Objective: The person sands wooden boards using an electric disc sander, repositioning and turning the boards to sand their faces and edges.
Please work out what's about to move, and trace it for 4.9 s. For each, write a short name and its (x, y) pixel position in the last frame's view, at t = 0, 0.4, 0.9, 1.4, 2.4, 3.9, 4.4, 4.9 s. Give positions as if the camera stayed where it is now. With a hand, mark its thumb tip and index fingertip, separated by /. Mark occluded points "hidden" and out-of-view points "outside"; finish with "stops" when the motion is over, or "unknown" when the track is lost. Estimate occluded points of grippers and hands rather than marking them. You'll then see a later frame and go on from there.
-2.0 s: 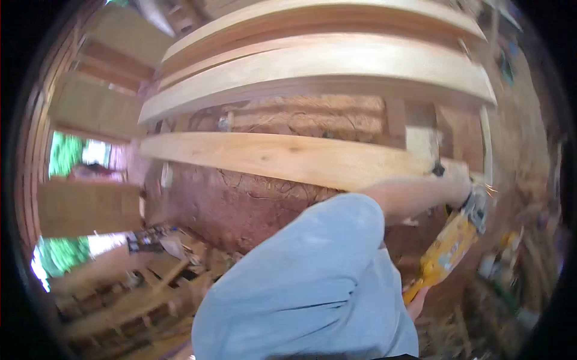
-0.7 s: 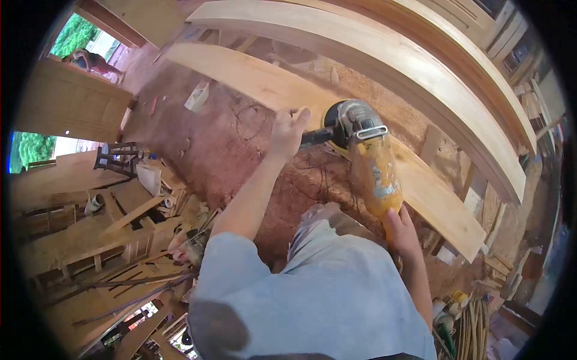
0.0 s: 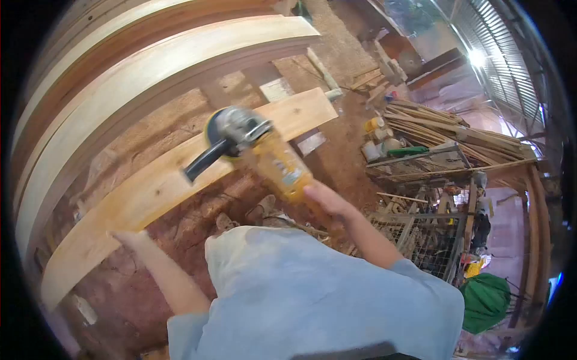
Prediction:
yellow electric disc sander: (261, 151) (303, 133) (277, 155) (217, 177) (345, 126) (340, 135) (329, 141) (327, 136)
long pale wooden board with knots: (162, 187) (140, 208) (159, 187) (228, 144) stops
left hand: (108, 219)/(113, 209) (113, 233)/(124, 234) (116, 225)/(107, 231) (184, 208)/(173, 207) (323, 109)/(316, 107) (323, 115)/(317, 112) (312, 132)/(305, 128) (305, 118)/(299, 118)
right hand: (304, 187)/(296, 183) (337, 168)/(327, 175) (318, 187)/(308, 179) (279, 188)/(271, 173) (360, 166)/(355, 162) (354, 175)/(353, 173) (357, 184)/(350, 179) (350, 179)/(346, 175)

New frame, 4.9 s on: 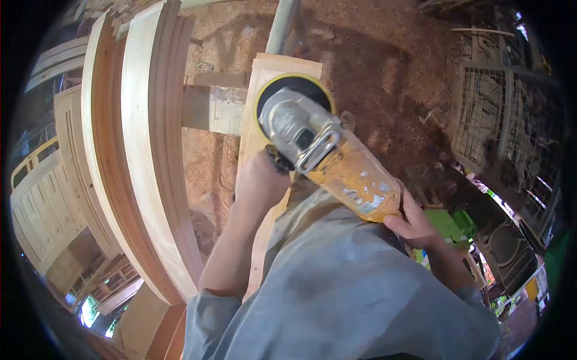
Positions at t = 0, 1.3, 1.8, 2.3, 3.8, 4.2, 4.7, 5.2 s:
yellow electric disc sander: (326, 151) (321, 155) (306, 144) (318, 114) (268, 222) (266, 220) stops
left hand: (280, 164)/(275, 163) (277, 162)/(271, 158) (258, 151)/(252, 152) (267, 112)/(262, 115) (254, 241)/(250, 235) (252, 238)/(247, 233) (248, 234)/(247, 231) (244, 236)/(241, 232)
right hand: (384, 218)/(387, 178) (383, 213)/(384, 174) (368, 203)/(370, 164) (380, 176)/(381, 144) (336, 237)/(336, 207) (332, 236)/(339, 212) (341, 245)/(349, 216) (351, 245)/(358, 219)

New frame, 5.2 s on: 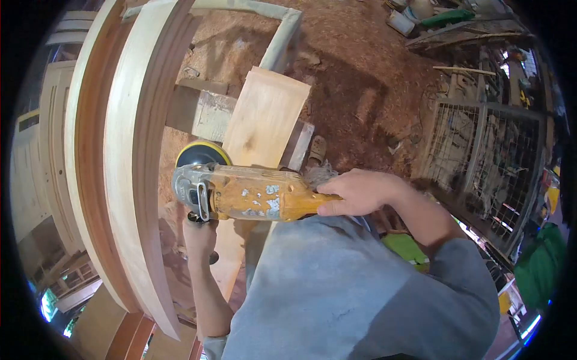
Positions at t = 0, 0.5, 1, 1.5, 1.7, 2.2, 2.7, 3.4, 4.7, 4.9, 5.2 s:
yellow electric disc sander: (240, 191) (244, 185) (247, 214) (259, 213) (258, 211) (253, 211) (250, 208) (248, 196) (330, 123) (324, 134) (281, 191)
left hand: (213, 215)/(211, 212) (223, 204)/(221, 201) (241, 248)/(231, 248) (248, 239)/(240, 235) (250, 237)/(240, 232) (249, 240)/(243, 237) (246, 239)/(241, 236) (232, 222)/(229, 221) (288, 126)/(280, 128) (286, 149)/(275, 146) (258, 214)/(254, 206)
right hand: (318, 214)/(325, 200) (324, 199)/(328, 183) (304, 177)/(305, 171) (287, 98)/(300, 69) (290, 93)/(309, 67) (257, 80)/(277, 52) (304, 95)/(320, 70) (343, 211)/(342, 198) (382, 198)/(375, 188) (377, 207)/(372, 198) (356, 224)/(359, 211)

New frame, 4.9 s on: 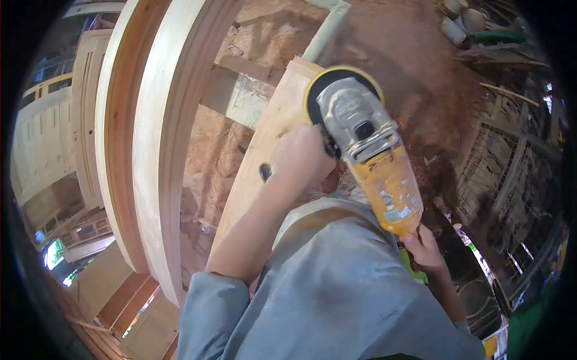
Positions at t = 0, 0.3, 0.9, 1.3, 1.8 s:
yellow electric disc sander: (368, 148) (313, 197) (351, 163) (341, 174) (335, 162)
left hand: (326, 160)/(314, 153) (284, 216)/(281, 207) (316, 167)/(307, 164) (311, 182)/(304, 175) (295, 166)/(291, 166)
right hand: (404, 234)/(400, 221) (379, 248)/(385, 232) (398, 239)/(394, 221) (393, 245)/(390, 226) (390, 237)/(388, 219)

